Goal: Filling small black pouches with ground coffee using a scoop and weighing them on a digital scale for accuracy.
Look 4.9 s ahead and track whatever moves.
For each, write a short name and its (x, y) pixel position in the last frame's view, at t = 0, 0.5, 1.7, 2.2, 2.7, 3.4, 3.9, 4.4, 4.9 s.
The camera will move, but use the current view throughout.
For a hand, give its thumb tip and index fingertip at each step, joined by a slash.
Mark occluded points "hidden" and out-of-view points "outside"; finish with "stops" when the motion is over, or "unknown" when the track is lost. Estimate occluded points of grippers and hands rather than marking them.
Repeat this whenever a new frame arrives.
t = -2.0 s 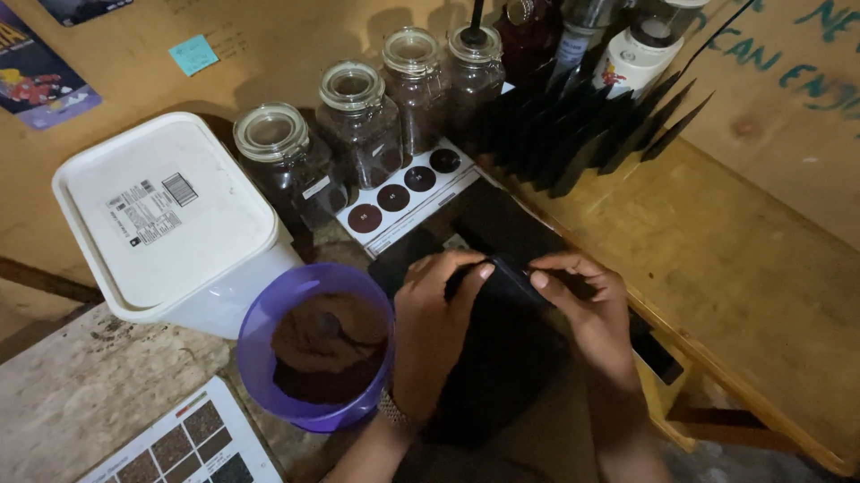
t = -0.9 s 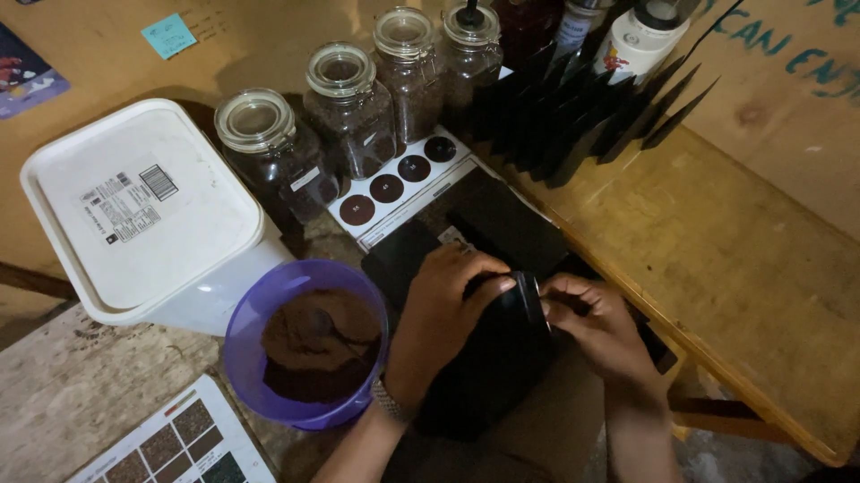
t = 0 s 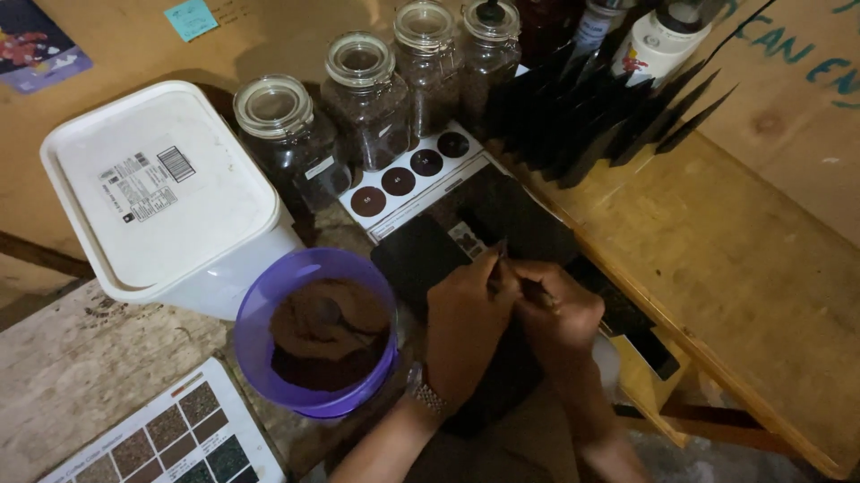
small black pouch: (503, 271) (501, 275) (533, 234) (488, 250) (453, 258) (479, 257) (463, 267) (411, 279) (198, 347)
left hand: (507, 269)/(499, 252) (488, 238)/(473, 234) (410, 263)/(413, 231) (415, 272)/(421, 250) (381, 298)/(383, 257) (405, 270)/(400, 261) (390, 280)/(385, 273) (308, 304)/(300, 279) (252, 349)/(203, 308)
right hand: (502, 275)/(506, 267) (518, 252)/(520, 258) (594, 238)/(587, 233) (544, 231)/(538, 229) (506, 240)/(507, 235) (549, 248)/(542, 253) (537, 269)/(529, 274) (494, 283)/(480, 274) (329, 367)/(318, 350)

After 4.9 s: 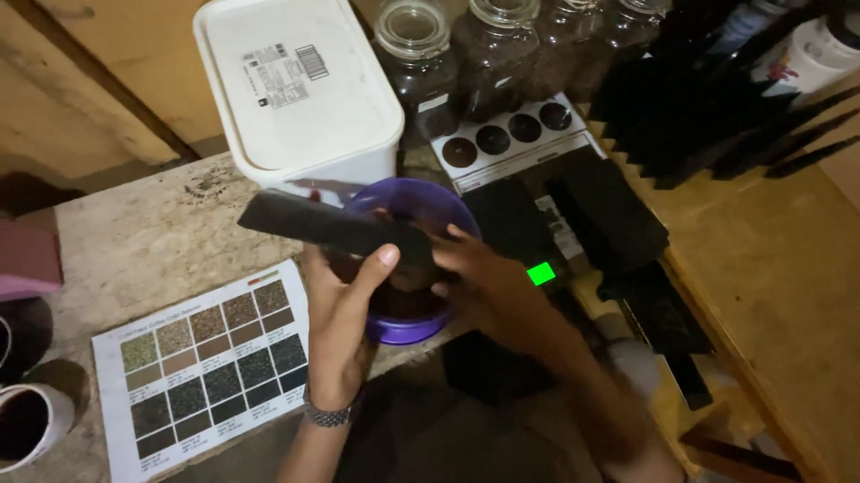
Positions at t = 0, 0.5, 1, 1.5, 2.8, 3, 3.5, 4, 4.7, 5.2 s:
small black pouch: (339, 231) (327, 237) (304, 221) (302, 223) (275, 232) (273, 225) (289, 226) (281, 240) (308, 242) (319, 243)
dark scoop spoon: (432, 256) (423, 251) (415, 246) (394, 242) (429, 231) (417, 229) (393, 235) (419, 237) (447, 240) (426, 245)
left hand: (395, 244)/(342, 199) (375, 247)/(280, 196) (353, 243)/(301, 194) (365, 225)/(312, 189) (313, 223)/(299, 203) (342, 229)/(319, 208) (340, 232)/(313, 205) (317, 232)/(284, 206) (348, 218)/(307, 205) (361, 224)/(338, 212)
right hand: (441, 287)/(432, 268) (427, 278)/(426, 267) (433, 265)/(436, 257) (406, 235)/(405, 226) (440, 235)/(448, 237) (425, 226)/(430, 236) (397, 234)/(411, 242) (442, 234)/(440, 235) (482, 239)/(480, 233) (457, 242)/(447, 236)

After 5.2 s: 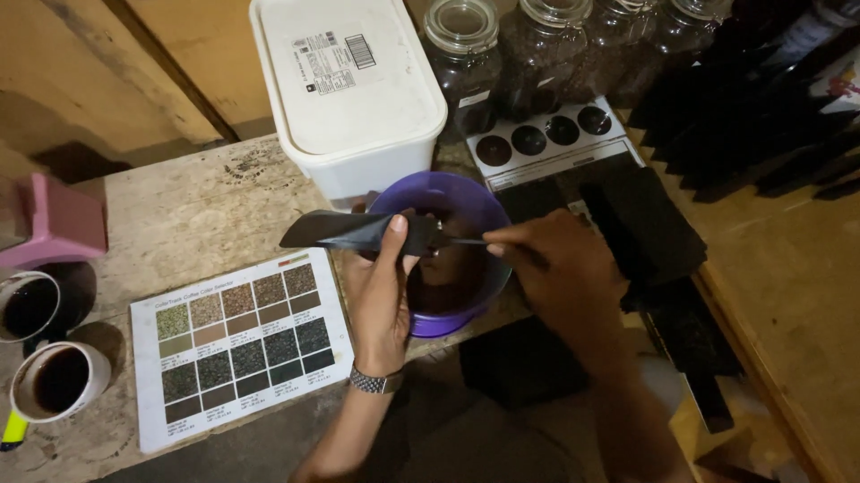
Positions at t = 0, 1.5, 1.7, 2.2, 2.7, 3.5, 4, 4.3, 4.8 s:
small black pouch: (357, 232) (389, 237) (388, 237) (397, 231) (336, 222) (328, 219) (333, 219) (349, 221) (372, 226)
dark scoop spoon: (464, 241) (473, 245) (470, 246) (479, 240) (494, 229) (435, 262) (491, 249) (504, 245) (511, 236)
left hand: (401, 216)/(376, 204) (456, 260)/(435, 212) (454, 251)/(430, 216) (436, 240)/(431, 241) (387, 209)/(371, 202) (356, 214)/(354, 204) (380, 225)/(365, 237) (405, 230)/(390, 219) (419, 238)/(402, 219)
right hand: (495, 242)/(486, 234) (470, 242)/(467, 244) (473, 240)/(466, 240) (477, 232)/(470, 230) (540, 231)/(529, 237) (443, 265)/(450, 262) (503, 250)/(502, 244) (526, 249)/(531, 239) (540, 236)/(540, 230)

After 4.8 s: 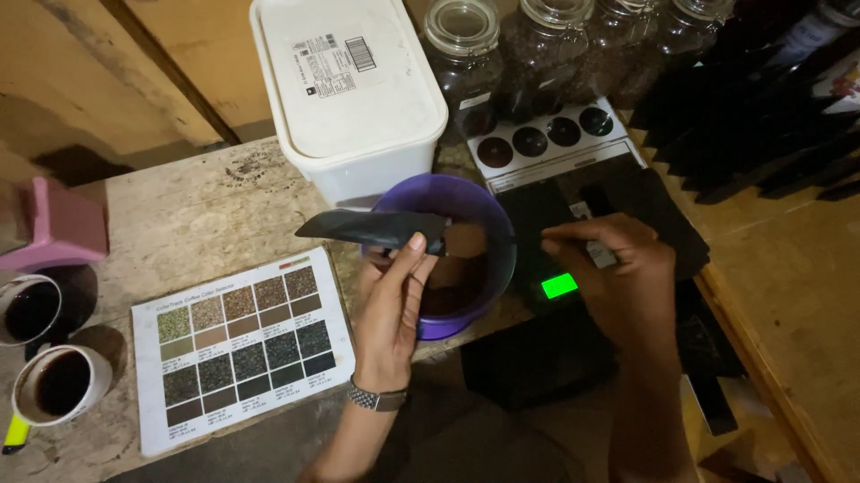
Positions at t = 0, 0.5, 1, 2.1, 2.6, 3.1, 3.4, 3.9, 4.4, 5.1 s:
small black pouch: (374, 229) (397, 233) (416, 240) (447, 247) (428, 235) (333, 219) (332, 219) (326, 221) (344, 229) (363, 229)
dark scoop spoon: (513, 240) (486, 239) (489, 239) (527, 244) (561, 221) (459, 241) (440, 241) (462, 245) (492, 243) (493, 252)
left hand: (421, 241)/(403, 222) (438, 241)/(428, 229) (420, 236)/(441, 249) (411, 228)/(488, 242) (403, 234)/(469, 231) (346, 222)/(372, 213) (340, 220)/(367, 212) (357, 231)/(350, 219) (389, 224)/(365, 216) (399, 240)/(393, 238)
right hand: (543, 239)/(543, 234) (507, 236)/(501, 231) (494, 247)/(505, 238) (542, 246)/(556, 243) (632, 212)/(635, 234) (464, 240)/(473, 235) (450, 245)/(455, 247) (468, 249)/(473, 243) (523, 249)/(527, 242) (526, 257)/(525, 251)

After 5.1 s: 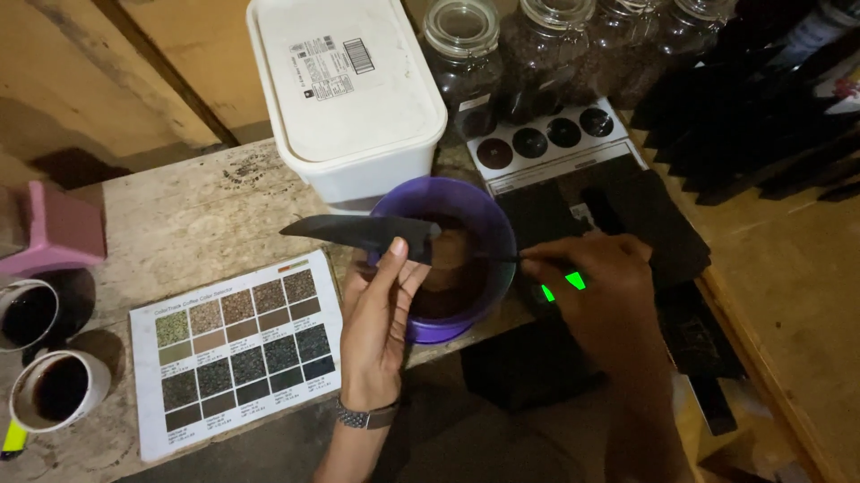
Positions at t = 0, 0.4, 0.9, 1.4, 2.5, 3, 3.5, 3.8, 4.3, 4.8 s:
small black pouch: (363, 235) (383, 239) (427, 244) (441, 252) (444, 255) (424, 251) (427, 250) (431, 249) (464, 211) (459, 210)
dark scoop spoon: (494, 258) (483, 252) (487, 246) (523, 271) (491, 263) (512, 214) hidden hidden hidden hidden
left hand: (400, 246)/(394, 242) (424, 244)/(412, 230) (416, 241)/(459, 234) (409, 238)/(472, 244) (410, 238)/(477, 249) (380, 240)/(459, 257) (383, 237)/(465, 250) (374, 236)/(467, 250) (429, 264)/(436, 254) (424, 286)/(438, 261)
right hand: (528, 263)/(528, 257) (505, 259)/(507, 248) (503, 250)/(505, 245) (565, 276)/(552, 289) (506, 288)/(511, 273) (552, 220)/(571, 209) (486, 268)/(492, 251) (472, 251)/(477, 250) (526, 202)/(532, 190) (510, 199)/(517, 186)

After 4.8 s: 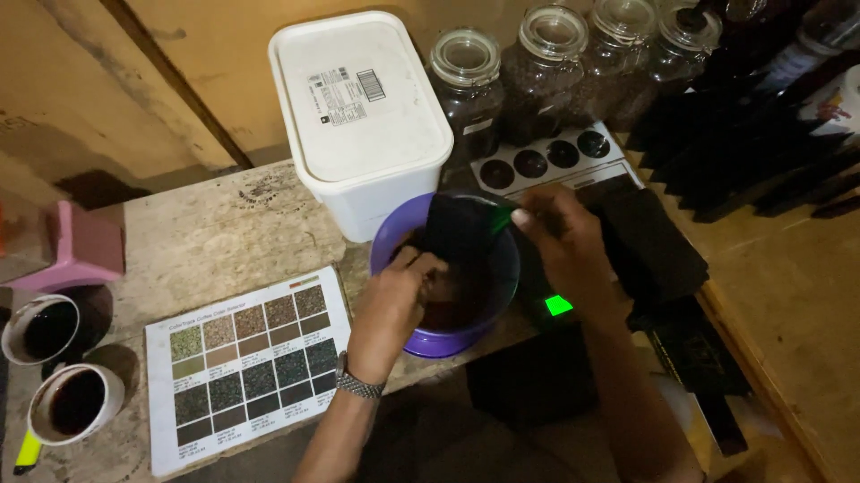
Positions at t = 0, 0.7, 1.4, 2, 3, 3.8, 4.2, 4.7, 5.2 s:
small black pouch: (465, 225) (449, 233) (510, 221) (601, 212) (572, 226) stops
left hand: (433, 297)/(445, 274) (428, 231)/(432, 226) (443, 247)/(436, 230) (457, 266)/(448, 248) (462, 268)/(451, 249) (466, 265)/(452, 248) stops
right hand: (513, 215)/(519, 203) (498, 226)/(505, 215) (577, 196)/(582, 189) (664, 194)/(671, 187) (640, 214)/(647, 196) (611, 249)/(662, 206) stops

